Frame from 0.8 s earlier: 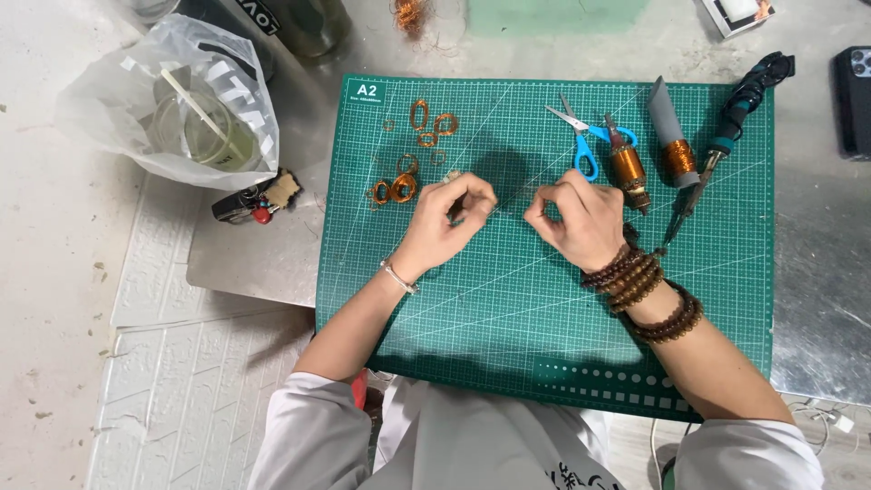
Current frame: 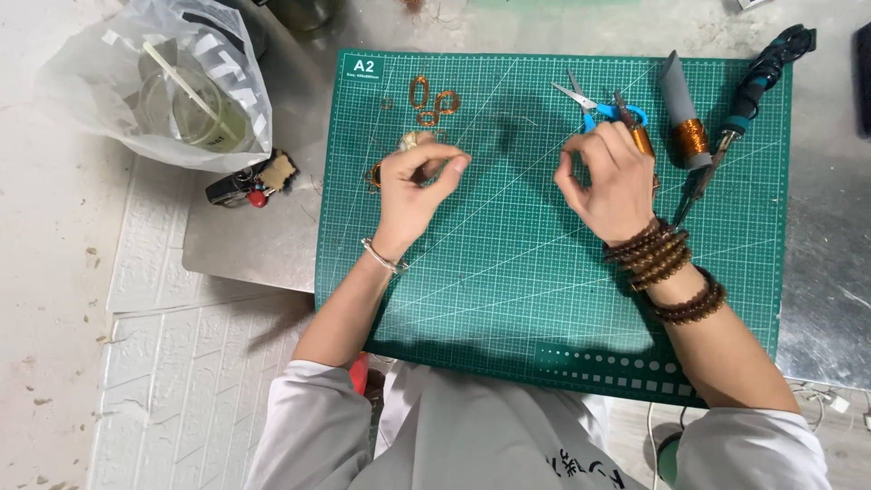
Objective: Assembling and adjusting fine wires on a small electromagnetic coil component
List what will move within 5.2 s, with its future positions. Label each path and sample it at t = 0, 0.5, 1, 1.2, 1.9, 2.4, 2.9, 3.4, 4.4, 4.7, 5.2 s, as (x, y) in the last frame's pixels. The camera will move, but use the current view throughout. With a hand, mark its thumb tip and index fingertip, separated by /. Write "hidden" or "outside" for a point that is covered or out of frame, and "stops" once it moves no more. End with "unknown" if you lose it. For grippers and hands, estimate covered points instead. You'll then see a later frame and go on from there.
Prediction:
thin copper wire strand: (514, 155) (510, 142) (508, 127) (504, 118) hidden hidden hidden (481, 247) (514, 199) (540, 203) (549, 218)
left hand: (462, 161)/(467, 162) (449, 144)/(453, 146) (430, 129)/(437, 130) (419, 122)/(427, 122) (332, 106)/(342, 106) (282, 165)/(294, 168) (349, 197)/(356, 200) (477, 254)/(479, 249) (433, 214)/(432, 219) (452, 202)/(454, 171) (544, 222)/(545, 221)
right hand: (569, 150)/(565, 153) (571, 166)/(575, 173) (581, 144)/(585, 127) (592, 138)/(594, 118) (759, 113)/(721, 88) (710, 136)/(691, 138) (719, 159)/(707, 140) (490, 275)/(476, 234) (608, 191)/(596, 193) (604, 202)/(598, 199) (559, 219)/(549, 213)

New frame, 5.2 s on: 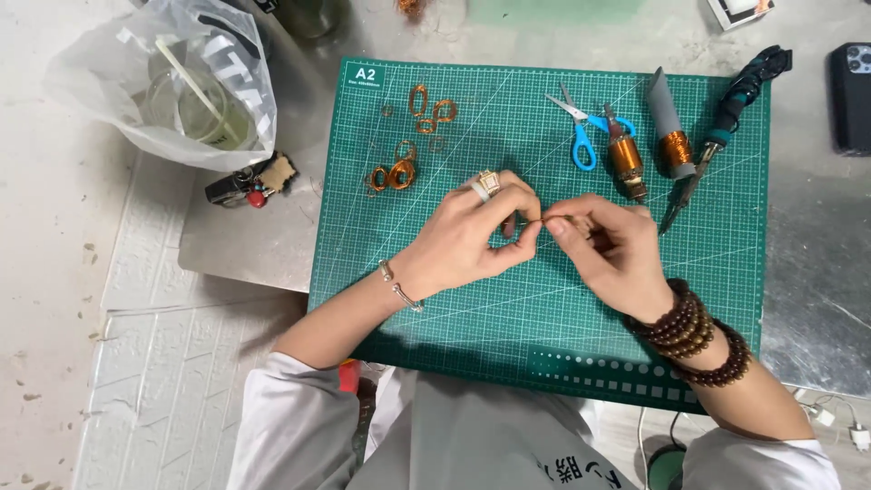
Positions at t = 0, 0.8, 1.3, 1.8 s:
thin copper wire strand: (542, 219) (524, 215) (525, 207) (533, 214)
left hand: (536, 223)/(538, 221) (487, 205)/(489, 205) (497, 208)/(503, 173) (528, 217)/(523, 217)

